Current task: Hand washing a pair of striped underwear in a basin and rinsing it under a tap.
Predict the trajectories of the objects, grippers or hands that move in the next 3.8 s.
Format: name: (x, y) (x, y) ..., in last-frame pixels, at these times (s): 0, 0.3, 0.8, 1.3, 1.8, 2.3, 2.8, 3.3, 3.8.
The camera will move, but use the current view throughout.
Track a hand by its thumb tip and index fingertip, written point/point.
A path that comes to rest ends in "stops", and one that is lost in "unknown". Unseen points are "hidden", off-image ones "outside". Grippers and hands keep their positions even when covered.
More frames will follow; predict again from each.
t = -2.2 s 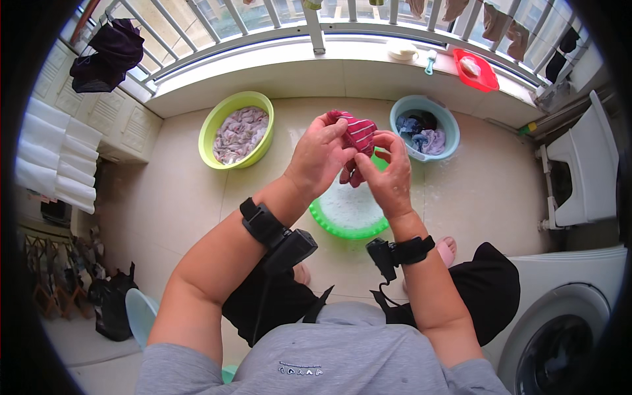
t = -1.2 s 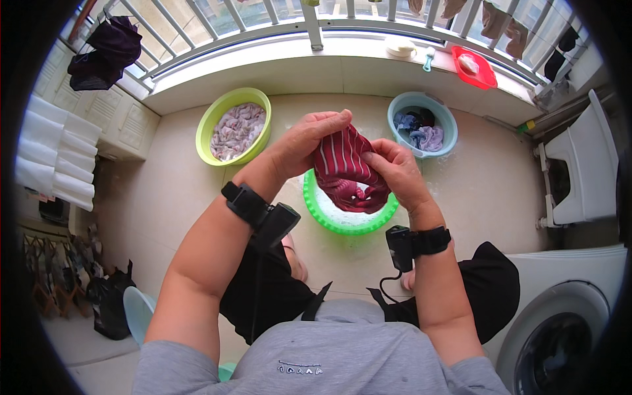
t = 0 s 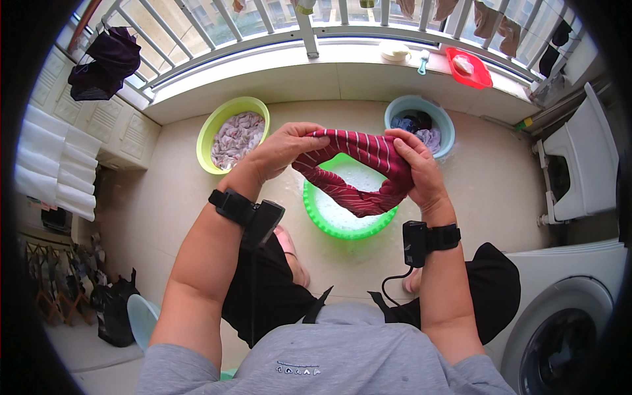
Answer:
red striped underwear: (355, 166) (356, 164) (346, 220) (349, 203) (342, 198) (338, 197) (361, 176) (334, 216) (348, 200)
left hand: (327, 141)/(335, 138) (334, 122)/(344, 120) (396, 162)/(376, 172) (377, 157)/(361, 168) (370, 154)/(354, 166) (351, 150)/(338, 154) (352, 137)/(355, 142) (382, 162)/(368, 167) (376, 153)/(363, 161)
right hand: (399, 137)/(390, 135) (398, 134)/(388, 135) (384, 151)/(373, 159) (370, 161)/(359, 167) (364, 163)/(352, 167) (357, 151)/(342, 161) (396, 139)/(389, 140) (370, 161)/(359, 165) (375, 159)/(365, 168)

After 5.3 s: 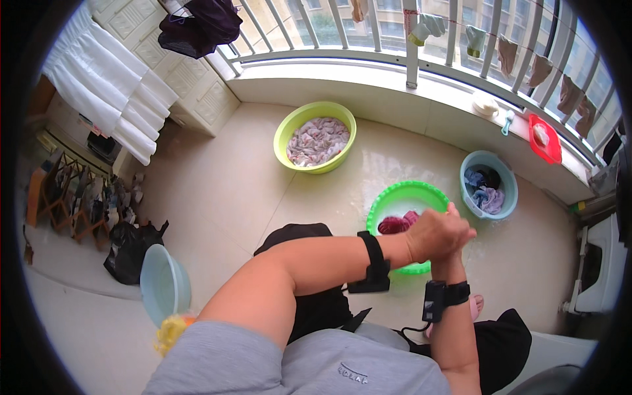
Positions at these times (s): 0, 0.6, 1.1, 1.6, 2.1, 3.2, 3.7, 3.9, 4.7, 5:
red striped underwear: (399, 224) (424, 221) (431, 214) (444, 213) (399, 218) (443, 219) (438, 220) (436, 221) (439, 222) (423, 224)
left hand: (457, 221)/(450, 223) (426, 160)/(420, 178) (442, 190)/(438, 189) (425, 188)/(429, 183) (466, 223)/(455, 223) (462, 245)/(468, 238) (440, 212)/(440, 208) (436, 205)/(431, 202) (438, 231)/(443, 232) (434, 211)/(427, 209)
right hand: (444, 200)/(427, 201) (482, 189)/(466, 189) (449, 200)/(443, 196) (491, 190)/(484, 189) (460, 203)/(450, 210) (464, 222)/(455, 220) (443, 203)/(430, 199) (449, 199)/(435, 193) (448, 203)/(432, 200) (443, 197)/(426, 191)

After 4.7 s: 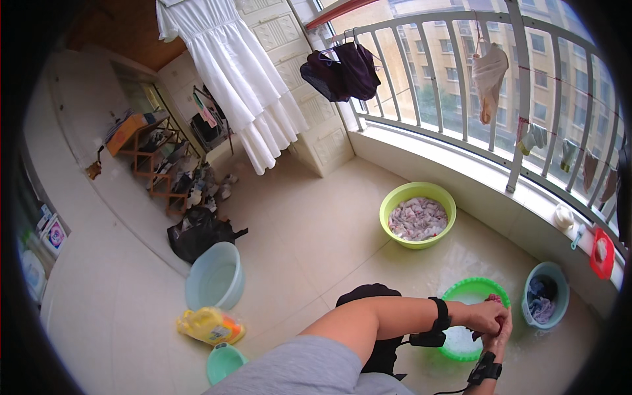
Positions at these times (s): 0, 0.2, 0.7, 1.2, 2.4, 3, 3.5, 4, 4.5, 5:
red striped underwear: (497, 318) (483, 317) (507, 303) (482, 311) (473, 311) (496, 320) (484, 311) (495, 307) (475, 318) (465, 324)
left hand: (494, 324)/(498, 326) (496, 307)/(492, 304) (506, 310)/(501, 308) (500, 296)/(494, 294) (498, 292)/(490, 287) (500, 330)/(509, 310) (506, 290)/(496, 299) (493, 267)/(488, 272) (464, 309)/(465, 288) (450, 334)/(464, 323)
right hand: (509, 304)/(497, 299) (507, 297)/(496, 289) (507, 303)/(503, 294) (502, 302)/(496, 292) (495, 302)/(486, 297) (509, 299)/(503, 300) (508, 302)/(501, 299) (530, 310)/(520, 308) (526, 325)/(525, 321) (505, 334)/(502, 331)

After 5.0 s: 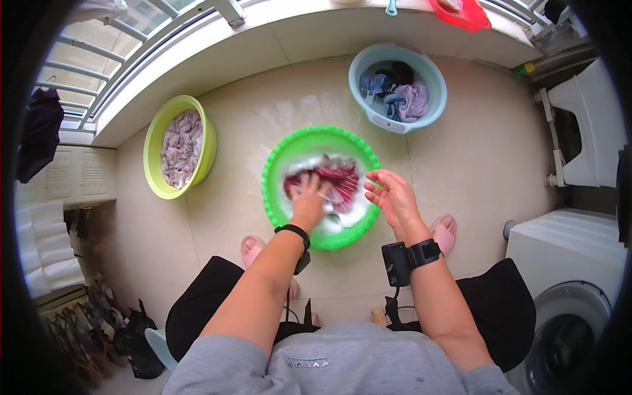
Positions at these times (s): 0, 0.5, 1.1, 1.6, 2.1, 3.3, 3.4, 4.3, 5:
red striped underwear: (328, 183) (322, 198) (326, 182) (348, 195) (328, 185) (319, 190) (316, 189) (286, 179) (284, 161)
left hand: (324, 206)/(325, 183) (312, 178)/(323, 172) (319, 200)/(306, 170) (338, 196)/(345, 189) (316, 172)/(312, 179) (305, 184)/(310, 177) (305, 183)/(316, 175) (250, 145)/(310, 146) (274, 149)/(280, 122)
right hand: (380, 171)/(374, 170) (349, 186)/(349, 186) (366, 170)/(364, 169) (363, 170)/(351, 174) (348, 168)/(347, 166) (338, 191)/(341, 163) (326, 193)/(331, 160) (304, 171)/(292, 143) (354, 128)/(314, 114)

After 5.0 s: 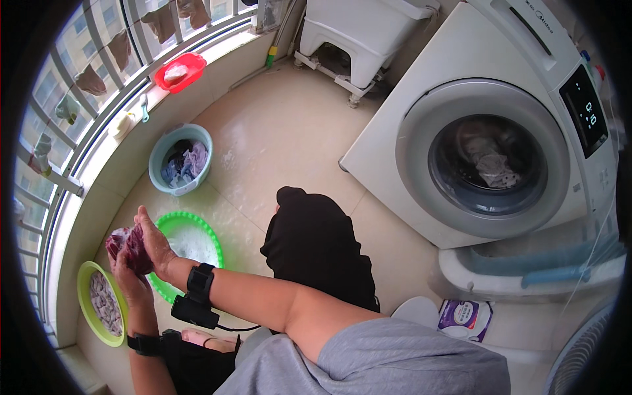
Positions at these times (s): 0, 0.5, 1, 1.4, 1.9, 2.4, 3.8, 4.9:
red striped underwear: (130, 249) (148, 253) (162, 266) (151, 259) (88, 270) (102, 314) (119, 301) outside
green plastic basin: (184, 257) (184, 257) (184, 257) (184, 257) (184, 257) (200, 262) (225, 224) outside
left hand: (119, 244)/(117, 231) (142, 243)/(141, 224) (154, 251)/(148, 248) (148, 245)/(147, 251) (64, 267)/(66, 264) (77, 299)/(84, 294) (117, 267)/(144, 271) outside
right hand: (142, 207)/(131, 215) (144, 225)/(133, 234) (144, 270)/(145, 271) (138, 257)/(140, 262) (206, 219)/(210, 216) (223, 250)/(234, 249) (267, 217)/(266, 213) outside

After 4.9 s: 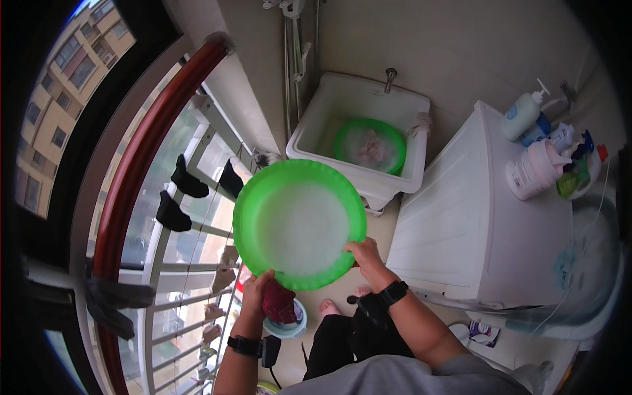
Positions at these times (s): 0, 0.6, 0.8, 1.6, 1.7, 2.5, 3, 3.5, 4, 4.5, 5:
red striped underwear: (278, 302) (307, 216) (329, 182) (342, 169) (342, 161) (281, 182) (256, 216) (263, 247) (269, 285) (267, 331) (270, 374)
green plastic basin: (299, 225) (333, 165) (353, 139) (348, 104) (348, 101) (318, 166) (277, 200) (275, 221) (278, 248) (280, 279) (261, 326)
green basin with pale pink garment: (370, 148) (370, 148) hidden hidden hidden (375, 151) (366, 158) (366, 154) (367, 145) (357, 148) (320, 234)
left hand: (266, 267)/(273, 267) (302, 183)/(310, 191) (324, 154)/(332, 165) (344, 143)/(359, 148) (341, 137)/(355, 139) (286, 163)/(289, 166) (252, 192)/(258, 196) (253, 222)/(258, 223) (256, 258)/(261, 257) (256, 306)/(261, 306) (254, 356)/(260, 357)
right hand: (346, 243)/(345, 243) (376, 164)/(377, 159) (386, 125)/(388, 120) (339, 85)/(342, 68) (336, 84)/(337, 66) (389, 176)/(392, 184) (382, 183)/(383, 183) (389, 177)/(390, 178) (392, 171)/(394, 171) (391, 183)/(394, 179) (359, 258)/(358, 251)

